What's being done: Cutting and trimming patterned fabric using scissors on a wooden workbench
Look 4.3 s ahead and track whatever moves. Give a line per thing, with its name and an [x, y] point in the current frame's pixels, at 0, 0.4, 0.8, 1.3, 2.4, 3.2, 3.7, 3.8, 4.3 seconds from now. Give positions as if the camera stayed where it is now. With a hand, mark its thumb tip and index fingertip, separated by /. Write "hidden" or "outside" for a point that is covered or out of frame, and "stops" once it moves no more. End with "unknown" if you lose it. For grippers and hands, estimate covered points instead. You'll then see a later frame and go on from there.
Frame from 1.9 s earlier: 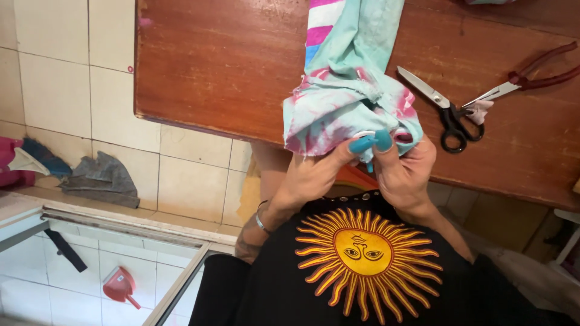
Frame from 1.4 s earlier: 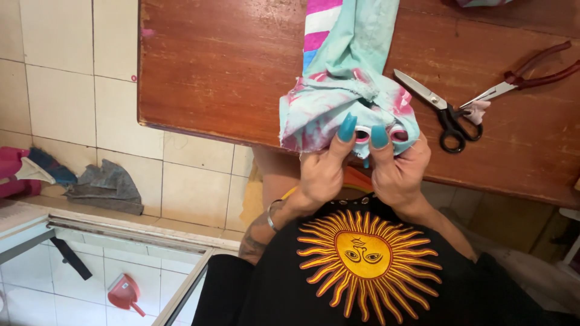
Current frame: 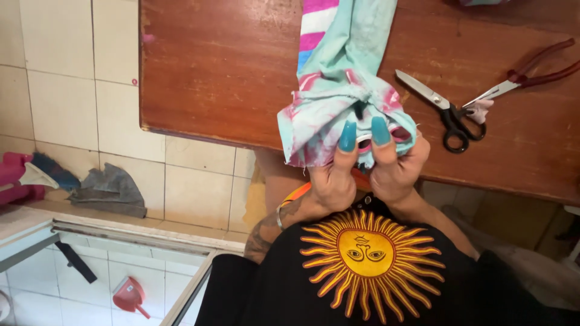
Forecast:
mint and pink patterned garment: [344, 89] [342, 88] [343, 85] [347, 84] [349, 80] [342, 69] [345, 64] stops
red-handled needle-nose pliers: [512, 83] [512, 83] [512, 83] [512, 83] [512, 83] [512, 83] outside [574, 105] [493, 192]
left hand: [352, 144]/[348, 115] [351, 138]/[353, 110] [346, 127]/[354, 106] [347, 128]/[357, 111] [354, 126]/[345, 101] [345, 107]/[335, 94] [348, 97]/[344, 80] [348, 96]/[344, 79] [343, 94]/[342, 80]
right hand: [379, 124]/[372, 143] [372, 115]/[368, 150] [374, 116]/[367, 147] [381, 121]/[376, 146] [377, 132]/[372, 126] [572, 106]/[572, 85] [554, 86]/[562, 76] [529, 120]/[549, 109] [472, 196]/[481, 203]

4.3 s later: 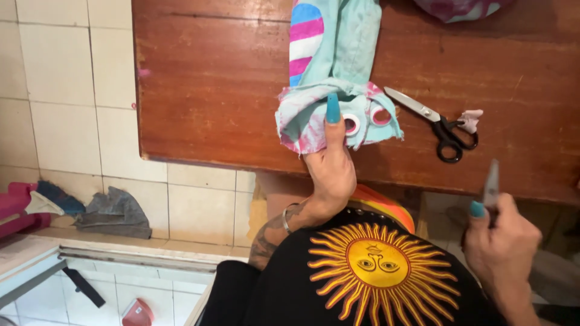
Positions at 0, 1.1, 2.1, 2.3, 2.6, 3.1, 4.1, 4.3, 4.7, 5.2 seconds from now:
mint and pink patterned garment: [330, 87] [334, 93] [333, 97] [333, 97] [334, 100] [330, 101] [329, 102] [330, 100] [335, 96] [322, 102]
red-handled needle-nose pliers: [489, 201] [393, 176] [385, 156] [380, 160] [385, 163] [381, 166] [373, 168] [377, 166] [392, 159] [384, 165]
left hand: [334, 118]/[331, 103] [338, 131]/[330, 113] [347, 142]/[341, 120] [345, 144]/[336, 124] [348, 145]/[340, 125] [345, 143]/[332, 125] [335, 149]/[338, 135] [339, 145]/[345, 129] [355, 149]/[356, 142] [347, 156]/[345, 150]
right hand: [469, 206]/[479, 211] [384, 187]/[384, 184] [381, 169]/[389, 172] [379, 175]/[381, 169] [382, 175]/[390, 171] [378, 180]/[385, 174] [372, 183]/[381, 173] [376, 179]/[386, 171] [394, 176]/[401, 163] [383, 176]/[396, 171]

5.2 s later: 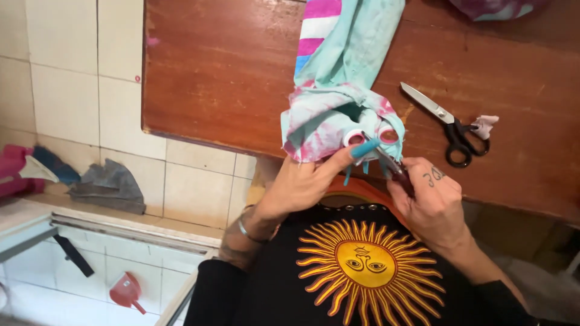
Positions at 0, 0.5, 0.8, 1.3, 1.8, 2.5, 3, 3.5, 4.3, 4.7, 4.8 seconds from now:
mint and pink patterned garment: [339, 91] [339, 103] [340, 100] [344, 101] [359, 97] [363, 82] [349, 83] [353, 81] [360, 82] stops
red-handled needle-nose pliers: [391, 163] [395, 170] [398, 174] [397, 173] [406, 167] [405, 167] [402, 169] [395, 164] [413, 157] [404, 161] [403, 161]
left hand: [359, 149]/[356, 143] [338, 132]/[337, 124] [350, 140]/[347, 128] [356, 159]/[352, 134] [371, 147]/[371, 143] [380, 120]/[378, 122] [357, 143]/[350, 137] [364, 136]/[356, 126] [374, 134]/[337, 101] [371, 138]/[327, 118] [372, 133]/[337, 104]
right hand: [389, 174]/[403, 171] [396, 180]/[406, 175] [396, 180]/[409, 176] [398, 184]/[410, 174] [402, 180]/[411, 166] [400, 183]/[403, 179] [397, 184]/[401, 184] [397, 183]/[406, 181] [415, 178]/[424, 158] [403, 179]/[409, 169] [402, 179]/[409, 167]

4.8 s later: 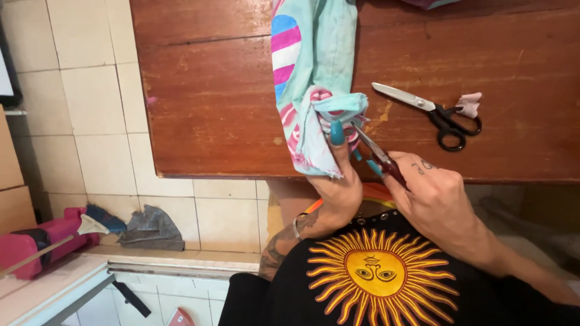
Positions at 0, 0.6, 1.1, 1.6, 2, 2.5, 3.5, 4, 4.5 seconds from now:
mint and pink patterned garment: [317, 91] [317, 90] [324, 108] [355, 101] [346, 111] [362, 112] [357, 100] [315, 106] [295, 105]
red-handled needle-nose pliers: [381, 156] [393, 148] [421, 97] [432, 93] [436, 193] [426, 175] [433, 158] [537, 61] [521, 56]
left hand: [339, 136]/[305, 117] [339, 141]/[315, 137] [336, 181]/[326, 103] [366, 150]/[363, 150] [354, 147]/[349, 157] [372, 160]/[372, 153] [353, 123]/[357, 142] [299, 161]/[306, 153] [253, 167]/[221, 155]
right hand: [384, 173]/[388, 161] [388, 163]/[398, 157] [442, 117]/[469, 102] [482, 80]/[471, 78] [457, 216]/[465, 188] [439, 186]/[448, 164] [440, 175]/[434, 169] [528, 82]/[543, 71] [415, 87]/[420, 84]

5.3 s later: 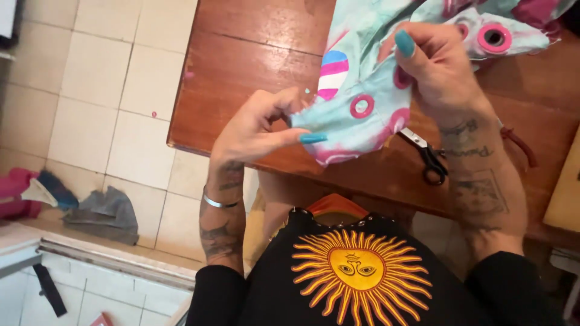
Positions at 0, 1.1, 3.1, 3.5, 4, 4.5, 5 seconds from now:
mint and pink patterned garment: [362, 86] [440, 91] [343, 125] [338, 138] [344, 126] [352, 110] [344, 128]
left hand: [313, 135]/[304, 128] [426, 87]/[405, 68] [322, 174]/[312, 180] [300, 170]/[298, 177] [319, 167]/[313, 174] [323, 139]/[332, 129] [317, 159]/[327, 153]
right hand: [396, 42]/[383, 65] [513, 60]/[503, 64] [404, 125]/[393, 106] [323, 131]/[330, 132] [339, 100]/[342, 106] [400, 116]/[396, 107] [352, 122]/[346, 107]

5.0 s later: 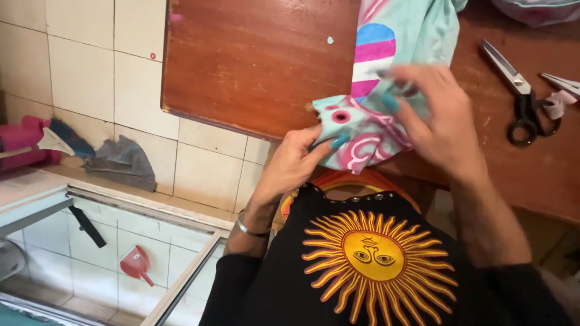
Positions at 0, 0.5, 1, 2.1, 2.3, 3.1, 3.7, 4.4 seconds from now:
mint and pink patterned garment: [376, 104] [400, 105] [410, 86] [417, 81] [422, 72] [443, 80] [446, 75] [440, 80]
black-handled scissors with pink rag: [523, 88] [523, 88] [523, 88] [523, 88] [523, 88] [531, 140] [579, 196] [526, 123]
left hand: [338, 143]/[351, 133] [363, 180]/[380, 169] [397, 154]/[380, 143] [381, 92]/[376, 99] [406, 107]/[393, 100] [438, 102]/[433, 93] [435, 100]/[440, 79] [421, 101]/[436, 89]
right hand: [388, 96]/[383, 75] [464, 7]/[478, 11] [459, 108]/[461, 111] [427, 148]/[419, 130] [451, 135]/[441, 119] [521, 192]/[533, 178] [532, 209]/[530, 199] [531, 149]/[576, 135]

